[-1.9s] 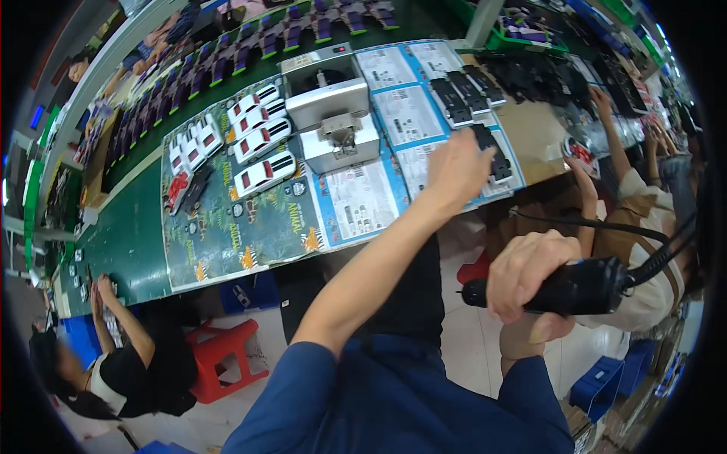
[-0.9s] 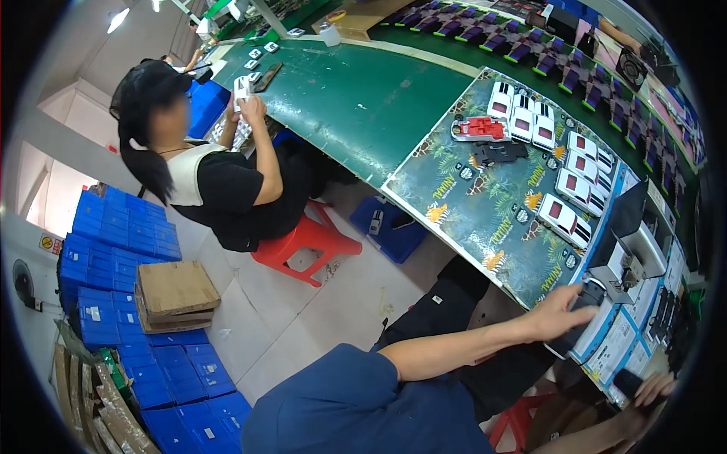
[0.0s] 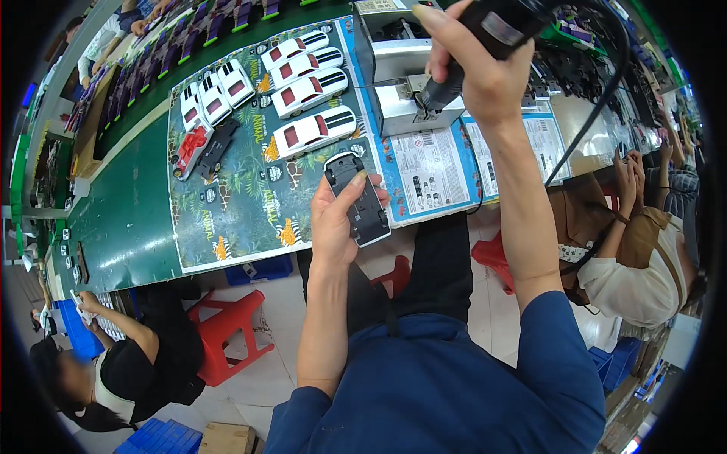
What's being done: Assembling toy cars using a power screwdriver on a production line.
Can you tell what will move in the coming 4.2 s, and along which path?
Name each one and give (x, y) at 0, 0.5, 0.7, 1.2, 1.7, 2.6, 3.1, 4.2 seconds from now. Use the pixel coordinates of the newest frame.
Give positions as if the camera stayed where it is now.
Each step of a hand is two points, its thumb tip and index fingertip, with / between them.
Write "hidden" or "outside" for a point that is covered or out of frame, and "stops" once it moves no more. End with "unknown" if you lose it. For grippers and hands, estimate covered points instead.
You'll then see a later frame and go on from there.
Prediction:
black power screwdriver: (483, 40) (460, 111) (447, 117) (437, 125) (535, 83) (444, 179) (429, 166) (503, 71)
white toy car with black underside: (357, 200) (355, 239) (348, 241) (318, 234) (328, 225) (295, 232) (290, 216) (328, 202)
left hand: (360, 179)/(360, 171) (375, 180)/(374, 168) (376, 183)/(374, 169) (380, 187)/(379, 172) (359, 192)/(350, 160) (357, 188)/(346, 155) stops
right hand: (429, 4)/(443, 32) (396, 101)/(398, 95) (377, 117)/(384, 114) (356, 154)/(360, 140) (507, 46)/(498, 43) (414, 172)/(406, 163) (395, 174)/(396, 163) (492, 29)/(492, 36)

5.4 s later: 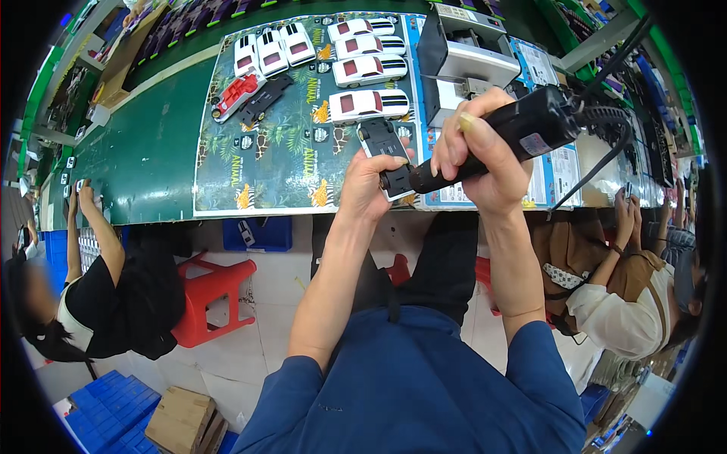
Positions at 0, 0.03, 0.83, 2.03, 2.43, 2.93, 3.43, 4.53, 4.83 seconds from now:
black power screwdriver: (498, 138) (494, 138) (473, 153) (624, 274) (640, 264) (638, 252) (559, 90) (517, 129) (520, 131)
white toy car with black underside: (386, 158) (385, 157) (328, 177) (147, 79) (147, 79) (147, 79) hidden hidden hidden
white toy car with black underside: hidden hidden hidden (539, 173) (539, 172) (524, 184) (428, 181) stops
left hand: (398, 161)/(397, 135) (398, 161)/(397, 135) (403, 151)/(405, 136) (537, 136)/(541, 117) (530, 167)/(501, 146) (508, 195)/(502, 175) (416, 162)/(420, 157) (433, 182)/(431, 161) (434, 181)/(433, 163)
right hand: (464, 127)/(462, 125) (461, 127)/(457, 123) (476, 153)/(466, 139) (606, 324)/(606, 281) (630, 304)/(627, 268) (636, 279)/(636, 242) (529, 55)/(529, 66) (457, 125)/(469, 123) (454, 131)/(468, 124)

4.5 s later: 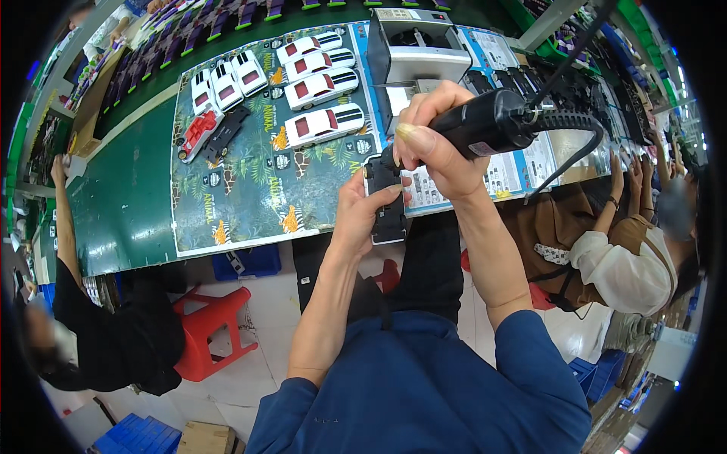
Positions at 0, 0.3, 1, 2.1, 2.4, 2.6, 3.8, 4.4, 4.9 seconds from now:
black power screwdriver: (466, 129) (469, 131) (496, 72) (467, 150) (469, 167) (466, 177) (590, 251) (558, 142) (509, 79)
white toy car with black underside: (385, 200) (387, 200) (373, 187) (366, 177) (372, 175) (371, 178) (91, 211) stops
white toy car with black underside: hidden hidden hidden hidden hidden hidden (499, 167) (398, 184) (377, 194)
left hand: (399, 190)/(394, 169) (400, 190)/(397, 171) (388, 193)/(377, 157) (372, 176)/(372, 154) (377, 174)/(375, 155) (372, 163)/(373, 156) (505, 175)/(477, 140) (395, 155)/(401, 151) (378, 173)/(382, 169)
right hand: (401, 137)/(416, 132) (399, 145)/(415, 134) (470, 44)/(476, 54) (415, 179)/(420, 170) (440, 189)/(435, 178) (450, 204)/(438, 184) (610, 287)/(601, 255) (586, 138)/(577, 133) (484, 40)/(492, 42)

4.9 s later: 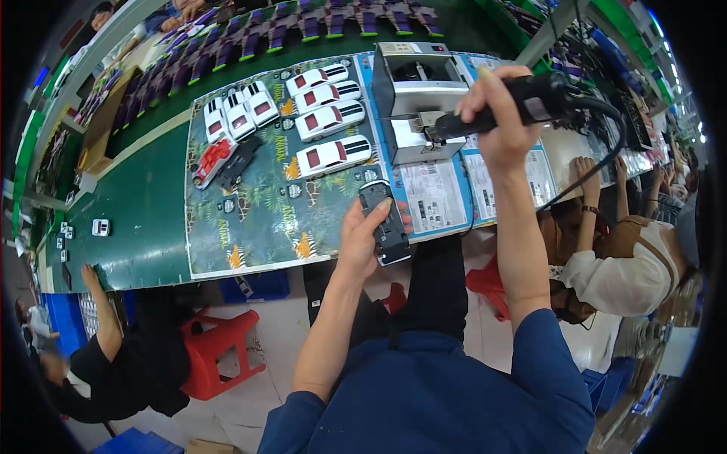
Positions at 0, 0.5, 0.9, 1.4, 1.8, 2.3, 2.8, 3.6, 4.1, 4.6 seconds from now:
black power screwdriver: (505, 108) (461, 110) (483, 162) (521, 137) (481, 124) stops
white toy car with black underside: (384, 222) (389, 225) (395, 226) (391, 228) (403, 234) (402, 289) (408, 307) (345, 296) (336, 294) (346, 294)
left hand: (385, 203)/(388, 198) (394, 207)/(395, 198) (402, 208)/(401, 194) (393, 209)/(395, 196) (416, 223)/(409, 195) (417, 278)/(414, 250) (416, 300)/(413, 284) (351, 284)/(334, 267) (331, 281)/(326, 266) (341, 283)/(340, 267)
right hand: (481, 77)/(488, 77) (437, 92)/(444, 103) (463, 146)/(462, 143) (506, 103)/(503, 112) (479, 136)/(511, 110) (412, 258)/(414, 251) (403, 273)/(414, 275) (397, 281)/(396, 281) (372, 318)/(374, 320) (367, 320)/(373, 332)

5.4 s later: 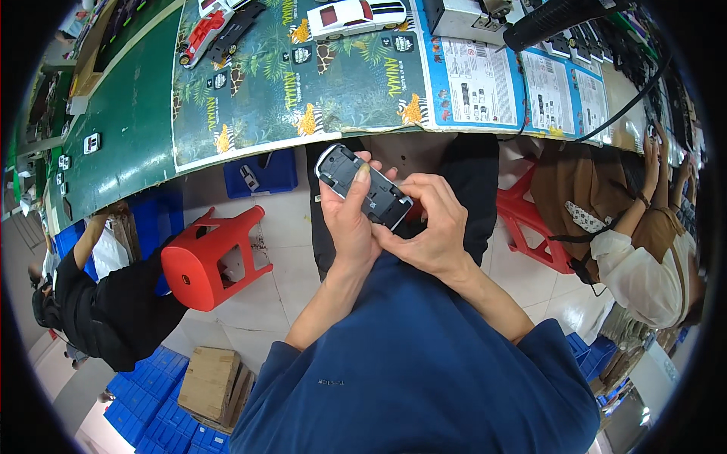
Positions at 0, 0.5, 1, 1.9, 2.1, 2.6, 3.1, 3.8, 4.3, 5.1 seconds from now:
black power screwdriver: (557, 16) (557, 16) (557, 16) (557, 16) (557, 16) (557, 16) (597, 14) outside (584, 41) (551, 37)
white toy car with black underside: (363, 188) (366, 198) (380, 188) (411, 197) (419, 196) (449, 176) (530, 122) (561, 81) (518, 86) (492, 85)
left hand: (364, 172)/(352, 156) (387, 190)/(380, 162) (376, 177)/(373, 154) (401, 176)/(395, 157) (409, 179)/(402, 157) (441, 195)/(437, 155) (438, 134)/(439, 116) (446, 96)/(438, 82) (452, 96)/(447, 79) (453, 102)/(448, 87)
right hand: (381, 223)/(405, 194) (406, 227)/(405, 214) (395, 228)/(401, 204) (451, 228)/(452, 218) (441, 223)/(440, 208) (575, 77)/(613, 60) unknown

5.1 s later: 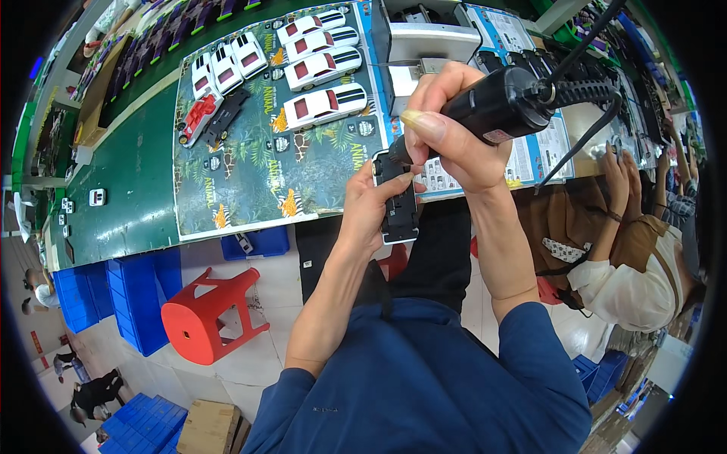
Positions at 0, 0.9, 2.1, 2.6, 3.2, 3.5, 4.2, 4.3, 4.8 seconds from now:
black power screwdriver: (477, 113) (499, 55) (497, 190) (519, 177) (501, 157) (559, 198) (637, 238) (644, 218) (510, 49)
white toy car with black underside: (395, 197) (377, 199) (356, 217) (175, 229) (65, 248) stops
white toy car with black underside: hidden hidden hidden hidden hidden hidden (498, 151) (486, 165) (385, 194)
left hand: (410, 177)/(407, 162) (371, 181)/(365, 145) (383, 188)/(378, 152) (274, 209)/(255, 156) (156, 205)/(137, 202) (349, 194)/(339, 181) (510, 153)/(479, 124) (498, 162)/(477, 133) (385, 169)/(388, 164)
right hand: (404, 125)/(422, 120) (459, 21)/(462, 27) (457, 209)/(462, 191) (546, 158)/(533, 145) (523, 153)/(499, 126) (570, 225)/(548, 184) (615, 260)/(616, 226) (632, 222)/(630, 196) (457, 24)/(467, 22)

